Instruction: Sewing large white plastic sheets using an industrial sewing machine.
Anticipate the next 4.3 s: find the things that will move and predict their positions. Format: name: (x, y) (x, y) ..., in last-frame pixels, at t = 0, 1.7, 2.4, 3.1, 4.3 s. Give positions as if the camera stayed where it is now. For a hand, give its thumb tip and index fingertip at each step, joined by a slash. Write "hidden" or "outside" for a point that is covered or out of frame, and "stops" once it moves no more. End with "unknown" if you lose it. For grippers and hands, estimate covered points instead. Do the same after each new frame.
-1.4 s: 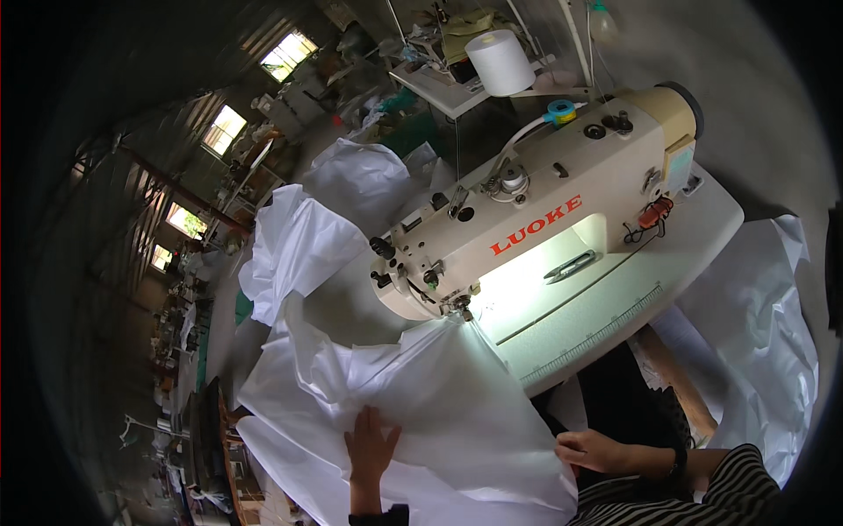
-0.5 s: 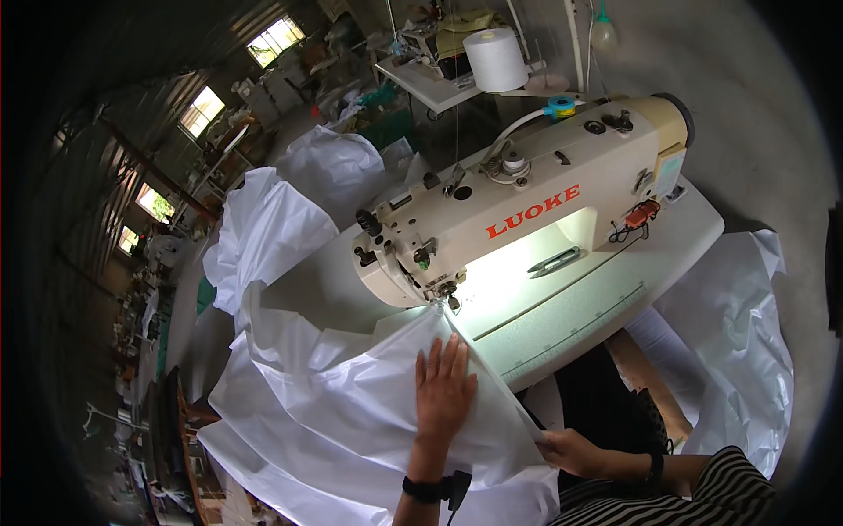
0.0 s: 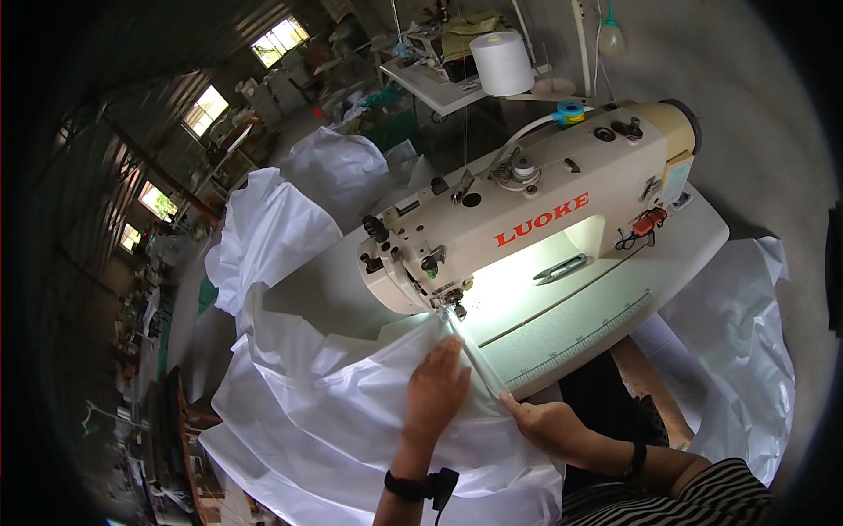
left hand: (470, 370)/(463, 341) (453, 357)/(454, 339) (445, 348)/(439, 324) (427, 339)/(422, 318) (472, 510)/(470, 505)
right hand: (520, 420)/(507, 396) (475, 369)/(466, 350) (485, 361)/(471, 338) (465, 355)/(462, 337) (530, 495)/(524, 486)

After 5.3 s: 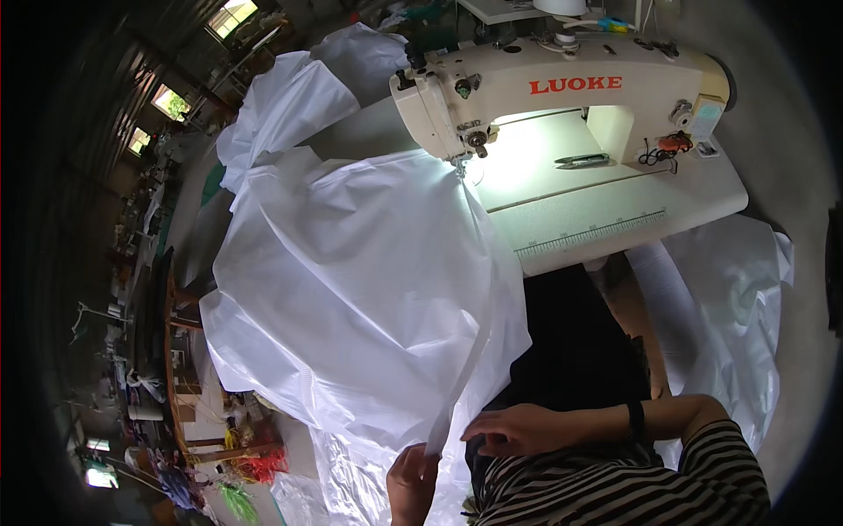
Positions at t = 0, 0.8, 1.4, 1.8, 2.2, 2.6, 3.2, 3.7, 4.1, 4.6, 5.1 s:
large white plastic sheet with clear liner: (369, 296) (369, 301) (365, 306) (360, 321) (356, 321) (354, 322) (350, 317) (354, 284) (347, 266) (330, 256) (348, 253)
left hand: (434, 456)/(433, 452) (417, 450)/(419, 446) (457, 463)/(458, 454) (427, 462)/(428, 459) (423, 463)/(424, 464) (408, 465)/(408, 463) (477, 477)/(478, 469) (518, 469)/(521, 465) (492, 415)/(495, 415) (489, 294)/(489, 294) (412, 315)/(396, 291)
right hand: (482, 457)/(462, 442) (490, 415)/(494, 394) (479, 503)/(484, 497) (485, 465)/(484, 451) (496, 448)/(498, 436) (502, 465)/(501, 456) (493, 494)/(489, 485) (490, 268)/(492, 239) (488, 274)/(486, 241) (489, 253)/(486, 230) (500, 265)/(502, 246)

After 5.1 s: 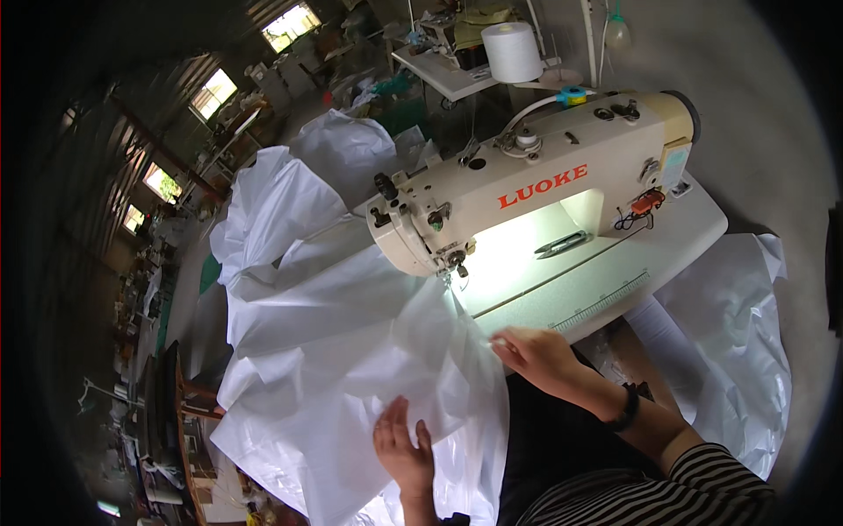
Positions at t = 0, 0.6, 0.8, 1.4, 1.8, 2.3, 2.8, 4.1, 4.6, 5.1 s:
large white plastic sheet with clear liner: (356, 368) (373, 372) (373, 368) (369, 375) (377, 375) (382, 378) (373, 381) (378, 386) (378, 385) (383, 382)
left hand: (423, 417)/(405, 398) (379, 415)/(372, 392) (412, 415)/(409, 387) (385, 407)/(367, 399) (372, 415)/(362, 410) (444, 465)/(426, 458) (439, 460)/(412, 465) (437, 495)/(448, 497) (482, 460)/(482, 449) (519, 470)/(503, 447)
right hand: (499, 360)/(498, 340) (589, 391)/(583, 385) (527, 409)/(515, 403) (539, 448)/(533, 438) (490, 496)/(485, 498) (491, 479)/(478, 477) (582, 491)/(576, 492) (566, 493)/(562, 497) (565, 501)/(566, 495) (546, 513)/(562, 499)

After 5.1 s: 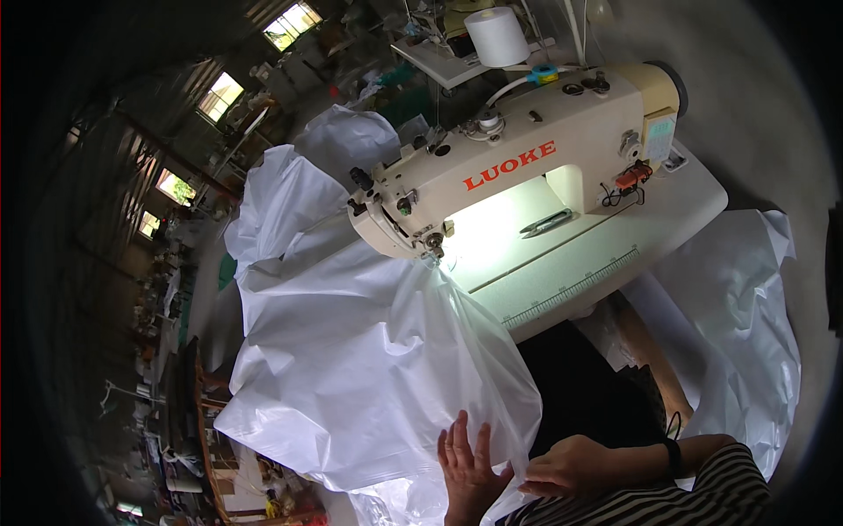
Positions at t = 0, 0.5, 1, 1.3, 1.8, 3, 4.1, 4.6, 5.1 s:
large white plastic sheet with clear liner: (369, 362) (377, 368) (373, 374) (371, 378) (371, 371) (348, 357) (364, 363) (353, 357) (349, 359)
left hand: (503, 450)/(482, 426) (494, 459)/(485, 451) (474, 453)/(472, 451) (488, 462)/(491, 453) (495, 459)/(497, 450) (507, 450)/(513, 442) (467, 450)/(443, 445) (389, 430)/(365, 426) (361, 379)/(343, 360)
right hand: (523, 495)/(541, 481) (514, 506)/(530, 492) (503, 480)/(492, 465) (534, 479)/(531, 475) (530, 489)/(529, 480) (485, 345)/(472, 315) (508, 381)/(489, 347) (485, 347)/(470, 317) (471, 325)/(457, 300)

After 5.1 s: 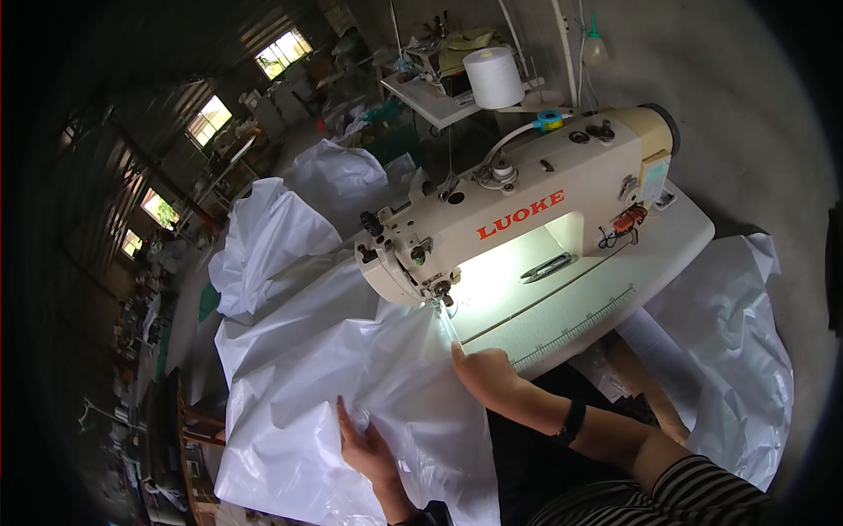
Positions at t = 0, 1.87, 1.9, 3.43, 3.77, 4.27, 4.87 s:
large white plastic sheet with clear liner: (349, 401) (291, 370) (280, 360) (348, 412) (344, 418) (333, 412) (338, 409)
left hand: (362, 422)/(343, 403) (468, 430)/(461, 409) (466, 433)/(458, 412) outside (297, 513)/(298, 501) outside/(272, 525) outside
right hand: (473, 366)/(458, 341) (403, 457)/(400, 456) (393, 453)/(391, 452) (506, 502)/(498, 496) (525, 510)/(519, 514) (496, 477)/(490, 466) (534, 459)/(535, 459)

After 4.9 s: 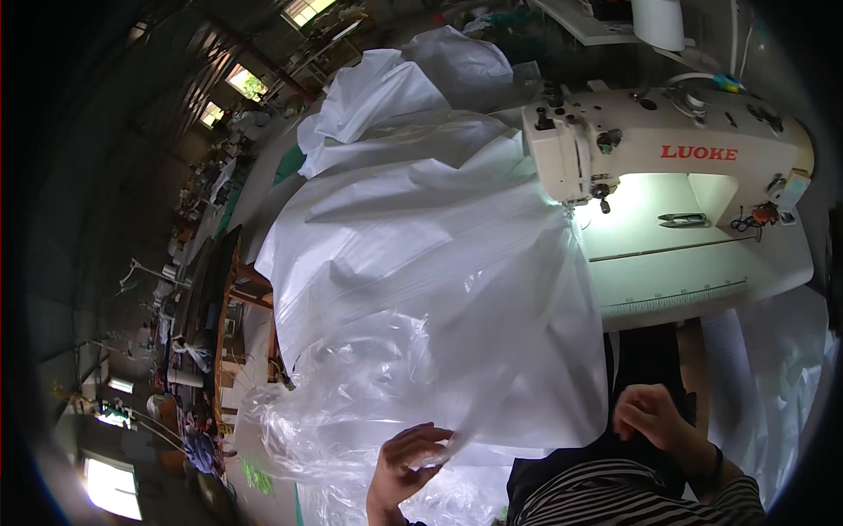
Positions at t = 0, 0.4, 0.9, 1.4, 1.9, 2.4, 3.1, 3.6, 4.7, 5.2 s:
large white plastic sheet with clear liner: (428, 296) (432, 300) (448, 298) (458, 289) (436, 283) (425, 289) (435, 291) (423, 293) (447, 309) (451, 305)
left hand: (450, 464)/(445, 451) (351, 440)/(337, 428) (523, 430)/(526, 421) (462, 386)/(448, 346) (452, 342)/(440, 312) (353, 332)/(332, 309) (282, 279)/(281, 246) (250, 247)/(253, 217) (451, 344)/(420, 311) (569, 295)/(579, 264)
right hand: (608, 414)/(605, 415) (567, 464)/(563, 460) (585, 429)/(584, 421) (571, 429)/(567, 434) (573, 369)/(576, 363) (585, 361)/(586, 365) (581, 358)/(583, 362) (577, 361)/(580, 363) (586, 404)/(590, 421) (605, 400)/(611, 406)

